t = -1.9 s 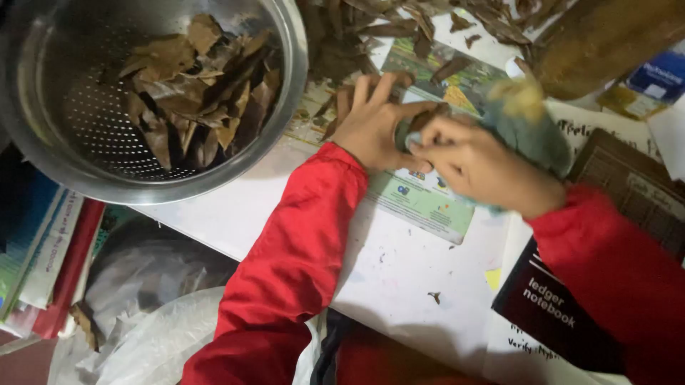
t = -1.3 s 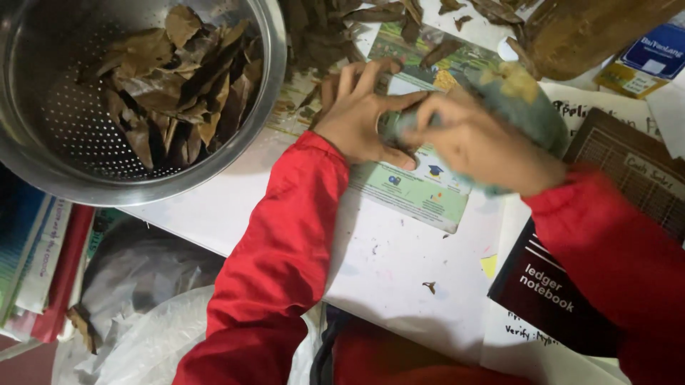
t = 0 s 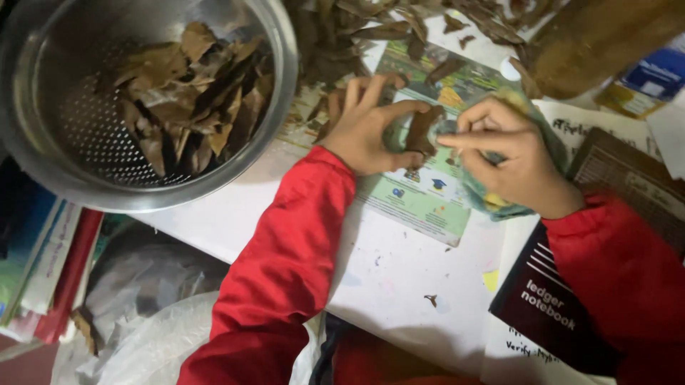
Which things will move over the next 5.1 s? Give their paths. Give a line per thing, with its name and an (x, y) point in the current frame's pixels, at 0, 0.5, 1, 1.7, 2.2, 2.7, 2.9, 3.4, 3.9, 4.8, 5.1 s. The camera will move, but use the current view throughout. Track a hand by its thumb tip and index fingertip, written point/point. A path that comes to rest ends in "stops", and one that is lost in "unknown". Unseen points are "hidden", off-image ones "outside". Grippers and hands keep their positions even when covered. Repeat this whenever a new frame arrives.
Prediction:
green and yellow cloth: (514, 144) (526, 123) (540, 121) (564, 120) (556, 117) (556, 117) (558, 119) (513, 124) (505, 119) (512, 120) (520, 118)
broad dried brown leaf: (422, 133) (419, 145) (425, 144) (428, 132) (425, 129) (402, 143) (401, 144) (395, 146) (404, 135) (400, 139) (404, 148)
left hand: (421, 165)/(428, 111) (420, 171)/(429, 104) (421, 175)/(429, 102) (401, 148)/(412, 132) (416, 126)/(418, 123) (406, 160)/(423, 125) (407, 180)/(421, 127) (408, 173)/(422, 127) (400, 185)/(427, 116) (408, 178)/(423, 125) (406, 182)/(423, 109)
right hand: (465, 142)/(442, 133) (433, 144)/(437, 148) (441, 140)/(435, 127) (471, 107)/(462, 94) (453, 144)/(441, 131) (430, 157)/(433, 143) (466, 118)/(461, 99) (419, 148)/(405, 139) (413, 167)/(400, 163) (419, 160)/(403, 150) (427, 133)/(410, 120)

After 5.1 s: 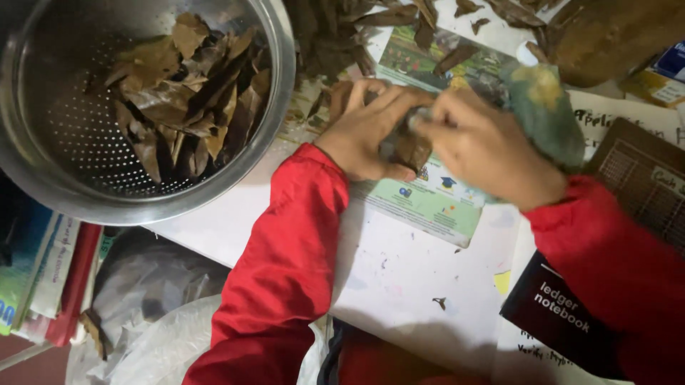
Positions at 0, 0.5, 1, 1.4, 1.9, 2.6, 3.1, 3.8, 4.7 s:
green and yellow cloth: (537, 118) (524, 122) (539, 116) (524, 151) (543, 118) (540, 121) (539, 123) (531, 131) (541, 126)
broad dried brown leaf: (410, 148) (413, 128) (416, 147) (422, 142) (414, 148) (413, 146) (416, 134) (417, 136) (412, 145)
left hand: (412, 183)/(431, 106) (408, 185)/(428, 92) (406, 187)/(433, 91) (411, 186)/(441, 93) (416, 183)/(438, 118) (416, 187)/(438, 111) (412, 189)/(434, 108) (427, 189)/(436, 111) (419, 178)/(435, 102)
right hand: (435, 132)/(416, 119) (429, 165)/(414, 164) (441, 139)/(427, 132) (467, 107)/(450, 96) (446, 132)/(429, 122) (445, 137)/(438, 139) (435, 169)/(427, 171) (435, 186)/(434, 192) (448, 145)/(428, 148)

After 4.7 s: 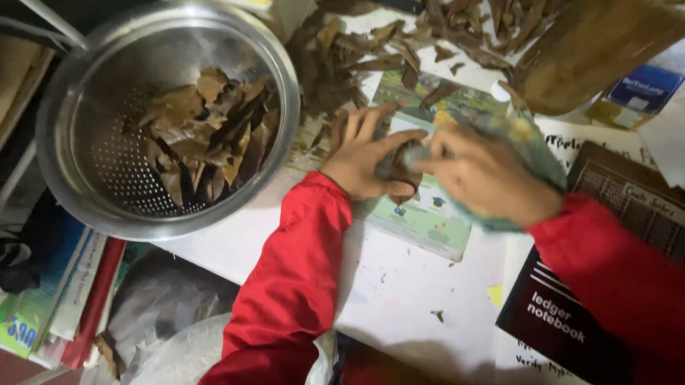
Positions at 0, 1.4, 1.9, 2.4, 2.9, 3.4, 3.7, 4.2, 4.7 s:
green and yellow cloth: (514, 150) (527, 147) (532, 147) stops
broad dried brown leaf: (405, 171) hidden (171, 169) stops
small curled brown leaf: hidden hidden hidden (440, 107) (457, 125) (440, 118) (434, 131) (429, 136) (415, 146)
left hand: (411, 200)/(421, 132) (174, 129)/(159, 101) (378, 77)/(370, 61) (436, 105)/(439, 105) (446, 135)/(448, 123) (429, 117)/(436, 114) (430, 124)/(436, 123) (418, 132)/(426, 127) (409, 157)/(404, 144)
right hand: (435, 169)/(418, 172) (443, 136)/(438, 120) (445, 136)/(443, 120) (456, 116)/(453, 107) (458, 126)/(453, 118) (446, 121)/(445, 105) (435, 133)/(445, 120) (425, 143)/(441, 137) (423, 150)/(430, 148)

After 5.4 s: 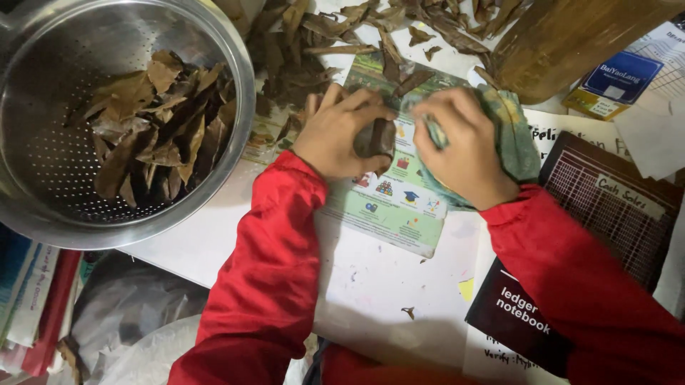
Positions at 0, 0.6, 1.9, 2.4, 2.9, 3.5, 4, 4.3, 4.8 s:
green and yellow cloth: (505, 139) (485, 131) (487, 139) (488, 142) (497, 140) (499, 131) (506, 127) (505, 136) (513, 133)
small curled brown leaf: (382, 139) (376, 156) (384, 144) (383, 146) (383, 156) (382, 157) (385, 154) (382, 148) (369, 123)
left hand: (384, 165)/(387, 121) (382, 190)/(392, 130) (381, 151)/(396, 124) (373, 144)/(396, 122) (361, 142)/(396, 125) (384, 176)/(396, 125) (385, 175)/(395, 112) (378, 178)/(387, 111) (374, 132)/(377, 108)
right hand: (424, 119)/(417, 115) (405, 159)/(380, 152) (427, 185)/(377, 186) (419, 169)/(376, 165) (424, 150)/(379, 143) (415, 155)/(383, 141) (422, 143)/(386, 136) (421, 138)/(388, 124) (412, 128)/(418, 99)

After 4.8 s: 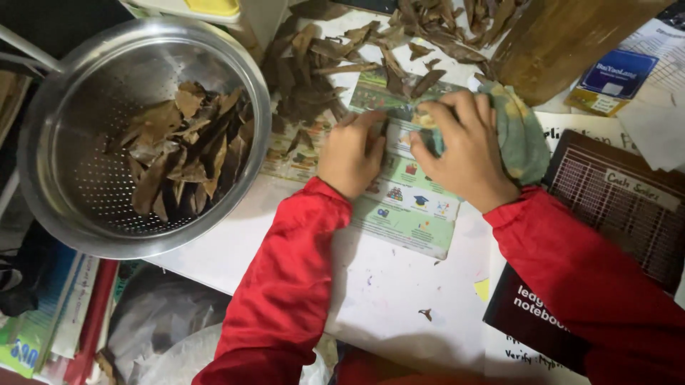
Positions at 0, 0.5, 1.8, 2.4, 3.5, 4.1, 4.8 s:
green and yellow cloth: (514, 134) (511, 132) (499, 133) (492, 138) (496, 133) (496, 136) (492, 140)
small curled brown leaf: (377, 134) (399, 137) (392, 157) (391, 161) (392, 160) (391, 156) (397, 143)
left hand: (382, 141)/(383, 119) (397, 138)/(399, 131) (392, 175)/(395, 138) (392, 188)/(397, 127) (393, 189)/(398, 131) (400, 190)/(401, 133) (390, 161)/(401, 125)
right hand: (418, 136)/(421, 108) (404, 138)/(415, 130) (430, 130)/(421, 119) (424, 160)/(396, 147) (430, 155)/(397, 144) (434, 166)/(407, 160) (434, 171)/(410, 164)

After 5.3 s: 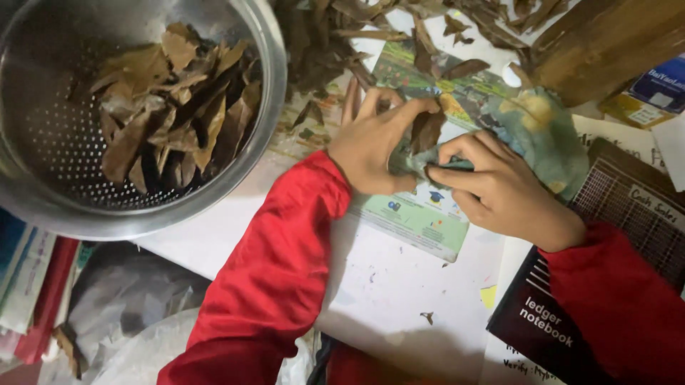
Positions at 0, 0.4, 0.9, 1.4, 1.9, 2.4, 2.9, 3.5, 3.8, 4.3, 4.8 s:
green and yellow cloth: (535, 137) (542, 138) (540, 135) (541, 128) (552, 126) (561, 137) (563, 132) (562, 131) (566, 136) stops
small curled brown leaf: (426, 130) (429, 127) (431, 123) (422, 146) (422, 145) (426, 151) hidden hidden hidden hidden hidden
long pointed dried leaf: hidden hidden hidden hidden hidden hidden hidden hidden outside (428, 98) (438, 136)
left hand: (409, 185)/(433, 109) (414, 181)/(440, 98) (431, 182)/(445, 94) (428, 187)/(440, 99) (423, 186)/(436, 104) (413, 169)/(457, 127) (165, 111)/(160, 87) outside outside (429, 111)/(444, 103) (435, 157)/(432, 131)
right hand: (456, 178)/(434, 173) (463, 166)/(436, 148) (458, 169)/(441, 166) (477, 141)/(449, 127) (473, 144)/(450, 134) (469, 139)/(456, 115) (469, 130)/(454, 111) (460, 141)/(453, 111) (469, 140)/(468, 128) (475, 128)/(487, 98) (448, 133)/(462, 120)

